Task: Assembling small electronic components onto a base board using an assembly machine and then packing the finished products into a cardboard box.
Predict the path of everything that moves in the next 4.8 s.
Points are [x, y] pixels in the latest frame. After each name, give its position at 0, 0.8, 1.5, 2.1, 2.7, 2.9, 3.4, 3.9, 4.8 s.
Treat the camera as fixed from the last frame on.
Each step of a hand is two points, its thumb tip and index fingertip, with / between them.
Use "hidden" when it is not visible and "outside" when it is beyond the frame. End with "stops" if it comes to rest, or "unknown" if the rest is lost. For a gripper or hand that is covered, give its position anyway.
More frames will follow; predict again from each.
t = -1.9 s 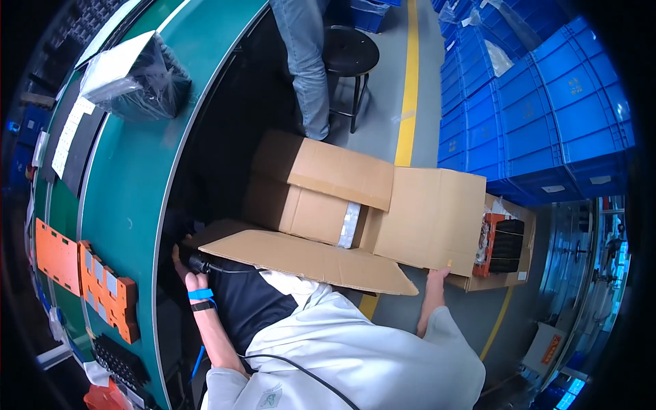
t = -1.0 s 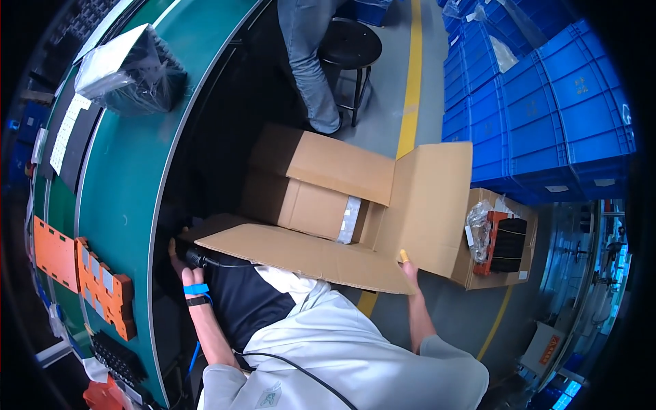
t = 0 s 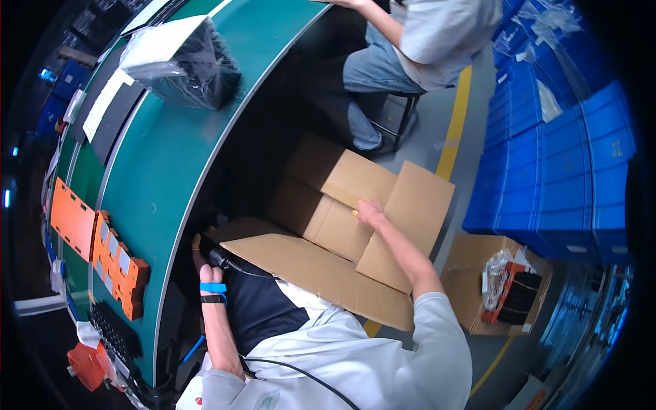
large brown cardboard box: [333, 234] [329, 231] [345, 233] [343, 227] [325, 212] [325, 212] [322, 207] [351, 201] [340, 203]
black electric screwdriver with cable: [216, 257] [219, 257] [217, 257] [220, 257] [249, 230] [258, 235] [256, 247] [263, 244] [282, 240]
left hand: [196, 235]/[205, 229] [196, 237]/[205, 229] [195, 236]/[203, 227] [196, 235]/[206, 227] [220, 208]/[230, 198] [233, 214]/[242, 206] [228, 227]/[238, 222] [233, 224]/[243, 219] [248, 235]/[249, 228]
right hand: [355, 214]/[361, 209] [363, 182]/[364, 169] [464, 207]/[475, 217] [360, 218]/[377, 200] [384, 187]/[388, 183] [410, 155]/[413, 165] [333, 224]/[344, 205] [346, 242]/[355, 238] [323, 258]/[331, 256]

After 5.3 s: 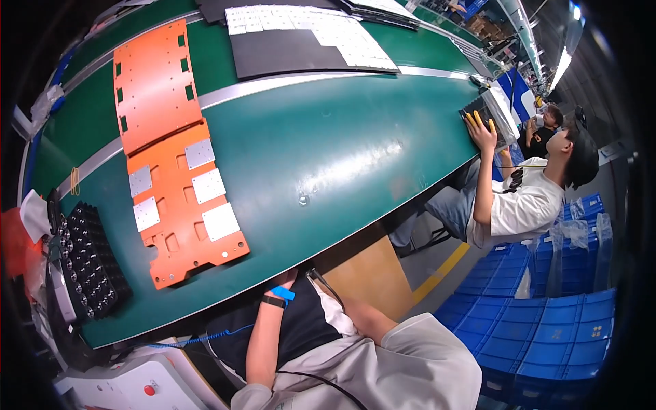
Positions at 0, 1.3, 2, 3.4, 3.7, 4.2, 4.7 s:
large brown cardboard box: [367, 273] [374, 286] stops
black electric screwdriver with cable: [312, 274] [322, 274] [334, 261] [360, 274] stops
thin yellow rubber band: hidden hidden hidden [282, 242] [276, 222] hidden hidden
left hand: [288, 255]/[289, 251] [313, 253]/[313, 248] [307, 251]/[310, 248] [292, 240]/[303, 238] [283, 222]/[293, 225] [278, 211]/[287, 215] [277, 223]/[281, 224]
right hand: [329, 287]/[331, 287] [324, 264]/[323, 265] [337, 261]/[341, 257] [345, 323]/[351, 320] [396, 381]/[393, 384] outside [422, 385]/[436, 393]

